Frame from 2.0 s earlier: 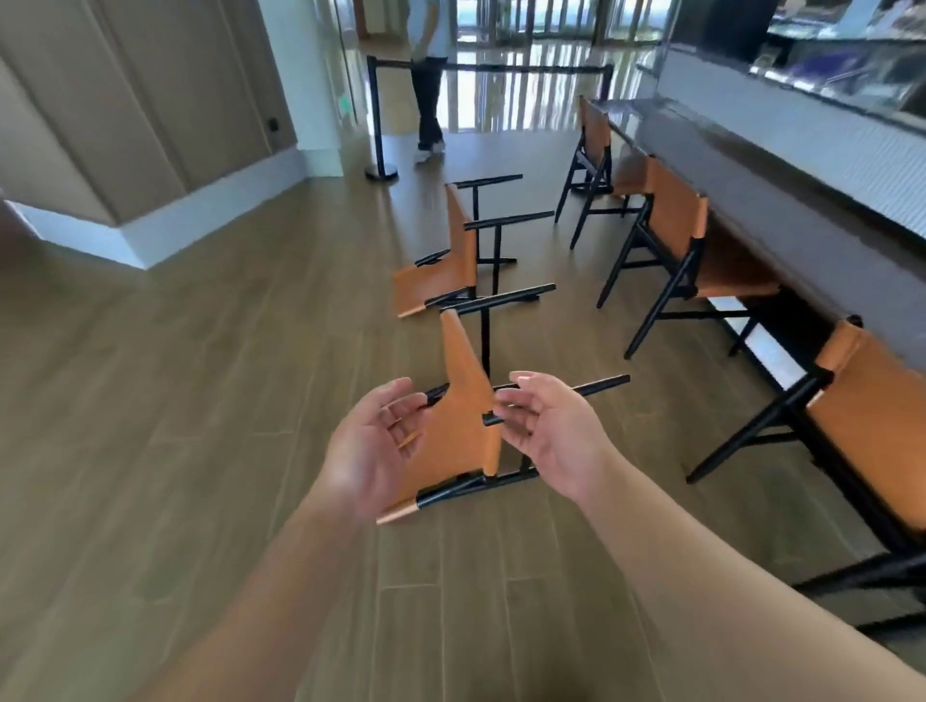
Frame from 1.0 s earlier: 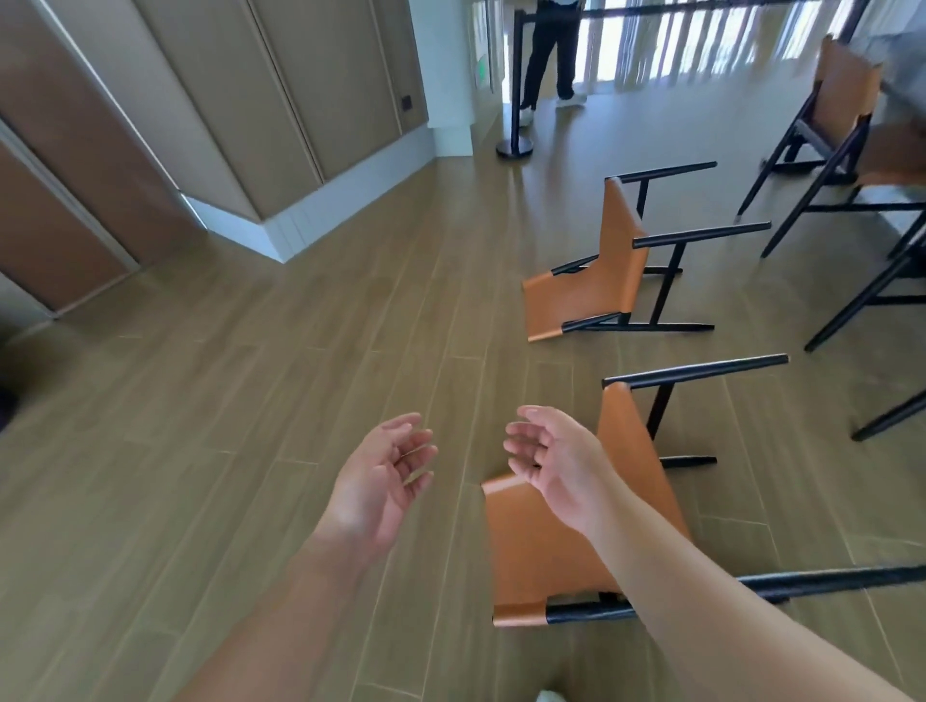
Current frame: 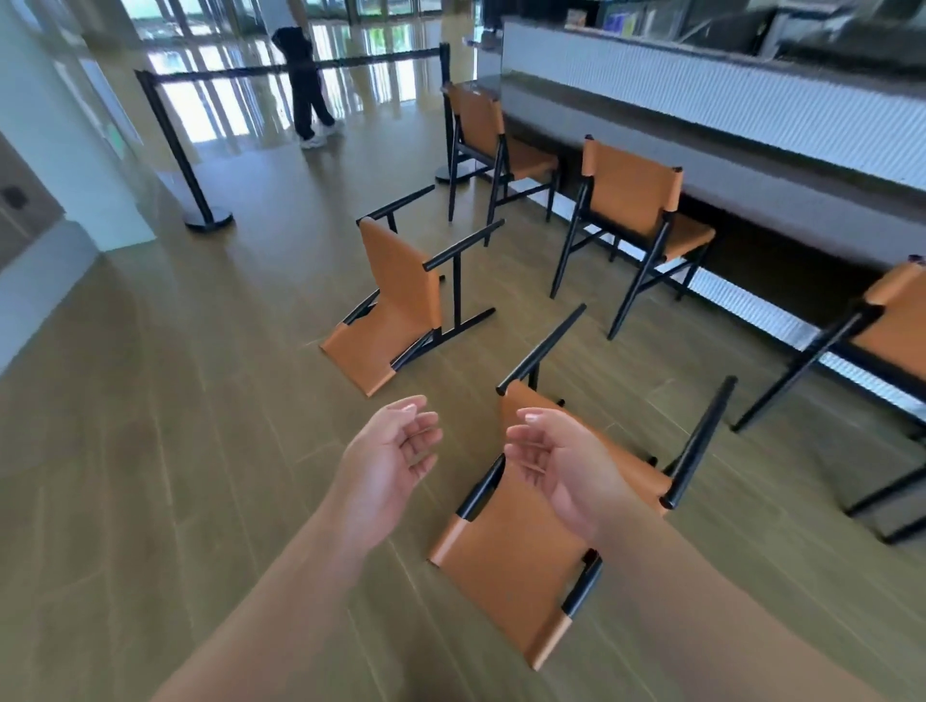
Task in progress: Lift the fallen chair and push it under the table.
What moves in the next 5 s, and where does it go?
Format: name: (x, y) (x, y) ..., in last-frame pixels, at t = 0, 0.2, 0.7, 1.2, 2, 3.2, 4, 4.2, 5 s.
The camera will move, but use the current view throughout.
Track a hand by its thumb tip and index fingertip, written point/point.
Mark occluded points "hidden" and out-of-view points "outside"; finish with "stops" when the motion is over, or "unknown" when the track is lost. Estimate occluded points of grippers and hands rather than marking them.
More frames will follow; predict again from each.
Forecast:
orange leather chair with black frame: (557, 507) (557, 507) (557, 507) (557, 507) (557, 507) (552, 506) (564, 487) (578, 467) (640, 366)
left hand: (413, 415)/(428, 401) (455, 414)/(470, 402) (496, 387)/(507, 383) (439, 398)/(450, 402) (475, 551)/(479, 552) (441, 580)/(473, 579) (460, 556)/(494, 553) (473, 527)/(513, 529) (550, 382)/(589, 374)
right hand: (527, 423)/(515, 416) (561, 438)/(549, 428) (592, 432)/(582, 424) (489, 442)/(485, 437) (505, 591)/(505, 587) (504, 629)/(503, 597) (527, 612)/(523, 576) (545, 588)/(541, 551) (637, 433)/(647, 411)

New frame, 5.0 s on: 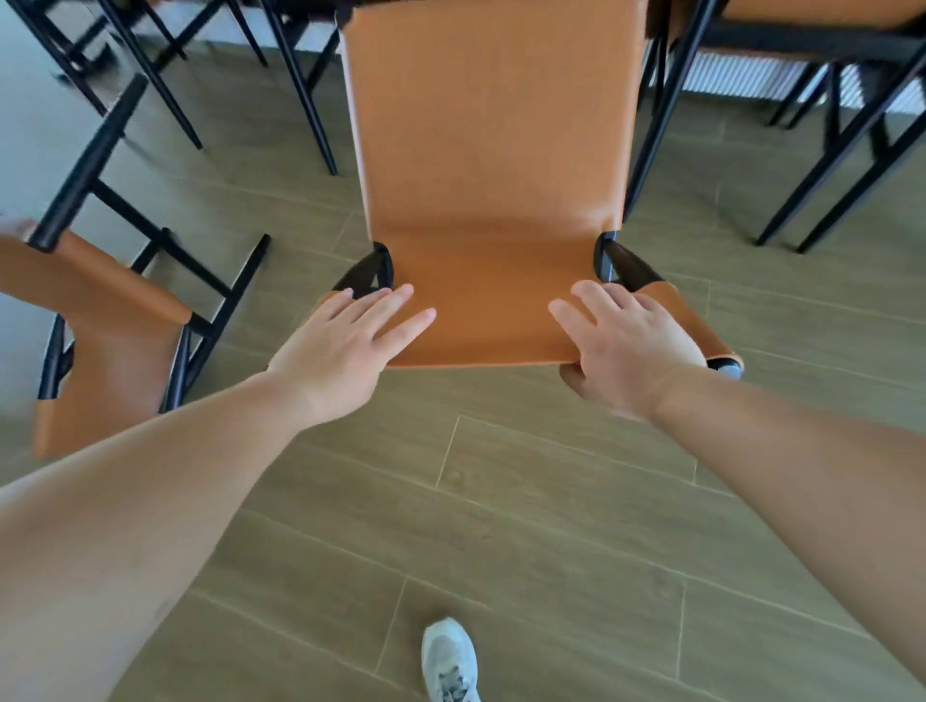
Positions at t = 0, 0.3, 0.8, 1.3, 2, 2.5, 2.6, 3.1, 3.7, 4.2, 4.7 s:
orange leather chair with black frame: (495, 217) (490, 159) (490, 101) (493, 72) (484, 74) (473, 85) (476, 85) (486, 98) (469, 121) (460, 142) (476, 131)
left hand: (361, 359)/(420, 304) (390, 231)/(416, 149) (396, 103)/(420, 30) (401, 42)/outside (364, 47)/(364, 27) (341, 90)/(340, 92) (347, 97)/(345, 97) (376, 116)/(370, 114) (334, 174)/(330, 164) (275, 170)/(284, 174) (334, 109)/(350, 39)
right hand: (568, 366)/(561, 309) (555, 230)/(559, 154) (551, 78)/(551, 11) (545, 8)/outside (545, 16)/outside (560, 61)/(520, 55) (565, 66)/(522, 67) (602, 82)/(560, 82) (578, 137)/(532, 141) (496, 202)/(443, 180) (460, 110)/(483, 74)

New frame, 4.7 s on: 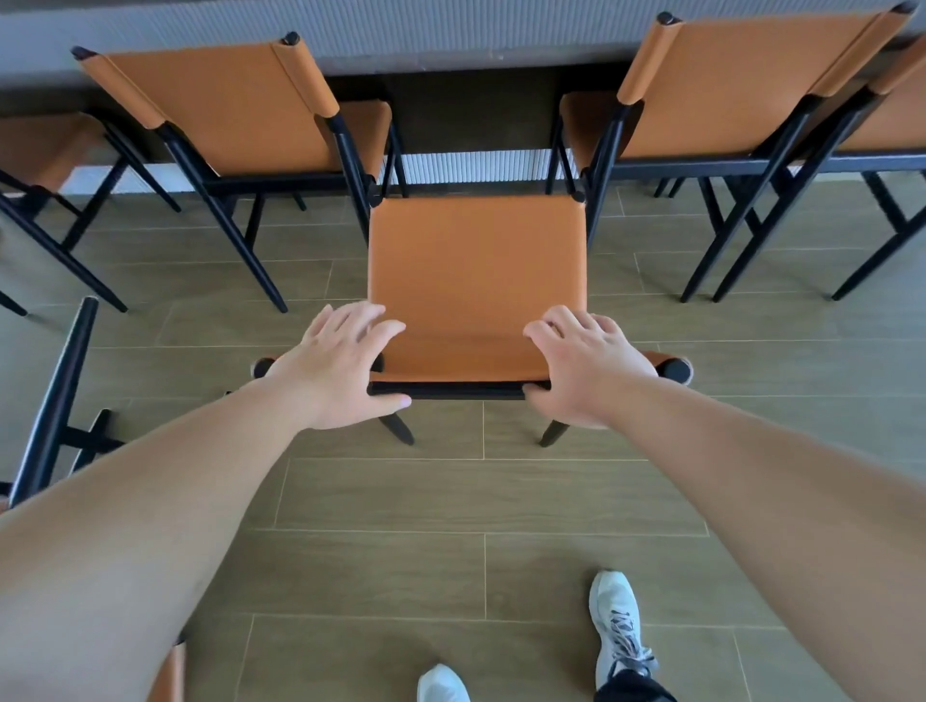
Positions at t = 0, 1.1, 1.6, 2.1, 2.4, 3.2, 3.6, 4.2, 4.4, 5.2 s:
orange leather chair with black frame: (477, 318) (468, 238) (478, 144) (482, 103) (478, 82) (445, 33) (457, 20) (508, 17) (516, 19) (478, 1)
left hand: (407, 399)/(397, 322) (386, 249)/(364, 192) (398, 122)/(376, 62) (401, 73)/(375, 34) (400, 45)/(375, 13) outside outside outside (454, 1)/outside outside
right hand: (526, 383)/(529, 339) (550, 246)/(563, 200) (544, 114)/(558, 55) (541, 69)/(551, 18) (532, 35)/outside outside outside outside outside outside

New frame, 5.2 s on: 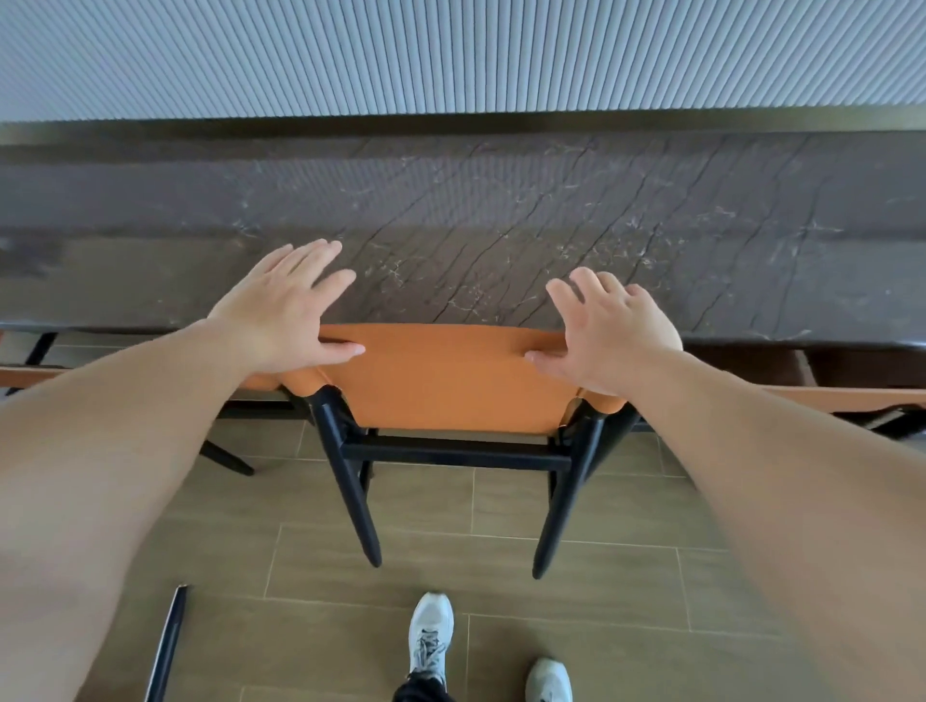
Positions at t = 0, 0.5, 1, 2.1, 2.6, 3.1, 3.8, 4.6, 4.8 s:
orange leather chair with black frame: (451, 391) (420, 378) (425, 388) (452, 400) (423, 388) (445, 390) (439, 397) (443, 419) (445, 425)
left hand: (361, 345)/(342, 270) (325, 320)/(317, 254) (321, 344)/(318, 286) (360, 373)/(348, 312) (330, 359)/(322, 290) (351, 372)/(337, 302) (347, 382)/(331, 316) (336, 423)/(313, 417) (337, 446)/(316, 444)
right hand: (529, 348)/(555, 286) (484, 335)/(514, 282) (485, 355)/(517, 291) (520, 364)/(550, 315) (482, 357)/(515, 318) (507, 359)/(535, 311) (503, 374)/(532, 329) (516, 421)/(527, 412) (545, 450)/(529, 442)

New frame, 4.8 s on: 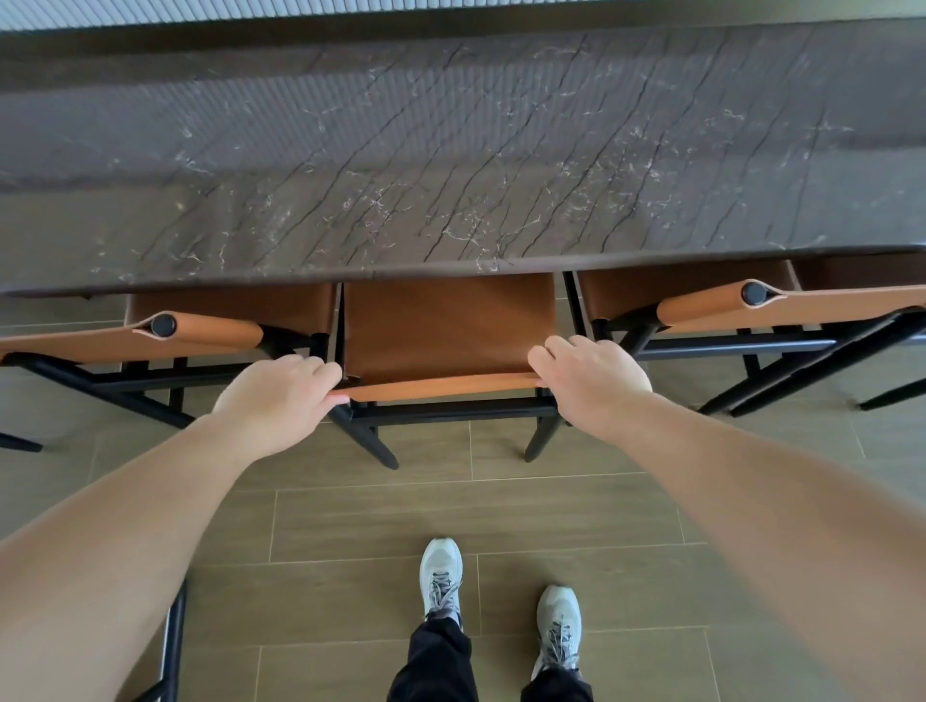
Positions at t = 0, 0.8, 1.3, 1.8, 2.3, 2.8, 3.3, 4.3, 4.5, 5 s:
orange leather chair with black frame: (449, 369) (491, 348) (490, 329) (468, 326) (467, 331) stops
left hand: (338, 398)/(315, 398) (412, 362)/(401, 363) (395, 327)/(387, 320) (367, 311)/(353, 306) (382, 307)/(368, 302) (391, 226)/(402, 229) (500, 118)/(526, 120) unknown
right hand: (567, 382)/(550, 375) (621, 312)/(618, 307) (607, 298)/(618, 296) (564, 297)/(578, 293) (579, 320)/(566, 293) (504, 244)/(511, 222) (705, 190)/(672, 199) unknown

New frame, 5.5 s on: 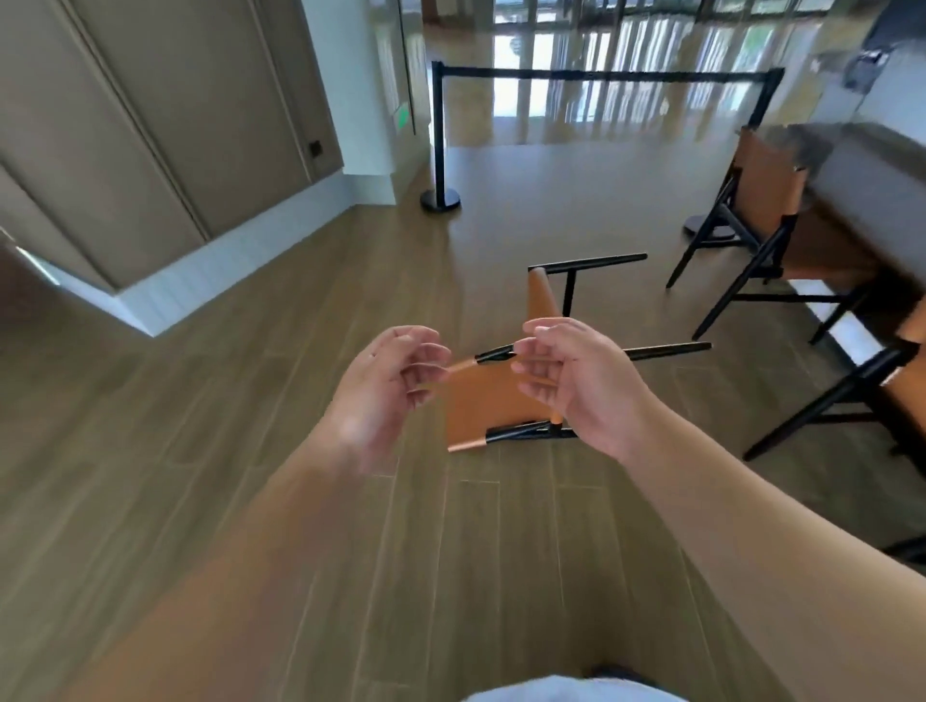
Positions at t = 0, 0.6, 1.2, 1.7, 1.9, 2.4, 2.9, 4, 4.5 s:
left hand: (419, 338)/(439, 341) (345, 231)/(356, 238) (358, 184)/(370, 191) (288, 165)/(299, 172) (283, 157)/(294, 163) (333, 138)/(340, 144) (408, 138)/(411, 141) (463, 194)/(462, 196) (471, 311)/(473, 316)
right hand: (533, 335)/(526, 329) (417, 227)/(410, 225) (411, 176)/(402, 180) (320, 156)/(322, 161) (321, 162)/(318, 158) (371, 158)/(369, 155) (432, 162)/(431, 158) (464, 221)/(465, 217) (472, 339)/(474, 336)

